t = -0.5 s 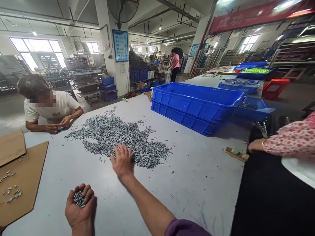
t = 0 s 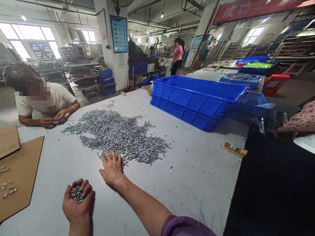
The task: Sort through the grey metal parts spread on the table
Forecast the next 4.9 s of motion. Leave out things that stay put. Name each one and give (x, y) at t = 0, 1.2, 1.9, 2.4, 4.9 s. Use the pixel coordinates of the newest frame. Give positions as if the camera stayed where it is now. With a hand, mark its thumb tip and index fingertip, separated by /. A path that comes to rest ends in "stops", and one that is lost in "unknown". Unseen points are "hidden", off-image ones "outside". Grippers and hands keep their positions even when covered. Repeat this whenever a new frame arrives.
pile of grey metal parts: (116, 136) (113, 142) (113, 139) (114, 141) (105, 137)
right hand: (99, 170)/(102, 157) (123, 161)/(121, 158) (114, 174)/(112, 159) (123, 163)/(120, 152) (124, 177)/(123, 167)

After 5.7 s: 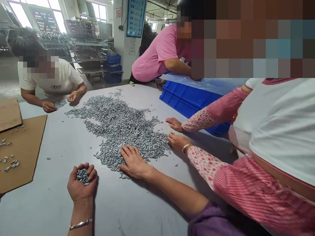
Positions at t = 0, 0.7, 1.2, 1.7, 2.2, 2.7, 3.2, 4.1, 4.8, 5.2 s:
pile of grey metal parts: (123, 130) (121, 135) (121, 134) (127, 135) (123, 135) (124, 134) (122, 135) (124, 133) (126, 138) (125, 136)
right hand: (119, 168)/(119, 151) (146, 191)/(136, 176) (133, 166)/(129, 154) (103, 144)/(106, 133) (127, 193)/(117, 174) (122, 170)/(119, 156) (126, 203)/(117, 181) (119, 195)/(112, 176) (152, 163)/(149, 152) (150, 162)/(147, 152)

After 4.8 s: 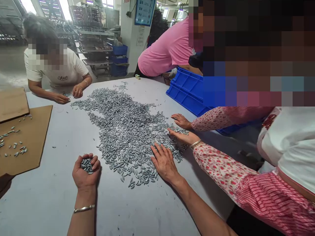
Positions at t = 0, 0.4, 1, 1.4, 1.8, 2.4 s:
right hand: (153, 157)/(151, 147) (151, 156)/(149, 146) (128, 215)/(119, 195) (143, 208)/(134, 194) outside (147, 169)/(143, 155)

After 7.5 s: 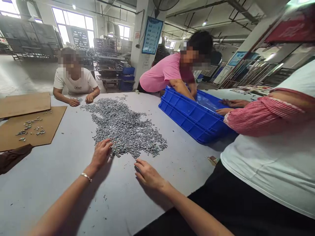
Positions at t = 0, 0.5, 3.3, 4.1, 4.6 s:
pile of grey metal parts: (124, 128) (122, 128) (114, 128) (114, 129) (117, 128)
left hand: (111, 149)/(114, 145) (103, 160)/(105, 158) (89, 141)/(90, 141) (89, 141)/(91, 140) unknown
right hand: (138, 173)/(134, 164) (119, 152)/(119, 147) (101, 188)/(96, 181) (95, 189)/(91, 184) (125, 167)/(123, 160)

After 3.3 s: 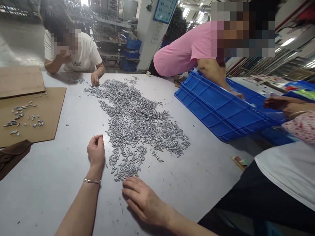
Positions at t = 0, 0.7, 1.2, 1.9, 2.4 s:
right hand: (129, 203)/(121, 193) (122, 204)/(114, 196) (150, 170)/(146, 161) (133, 145)/(130, 136) (117, 164)/(113, 150)

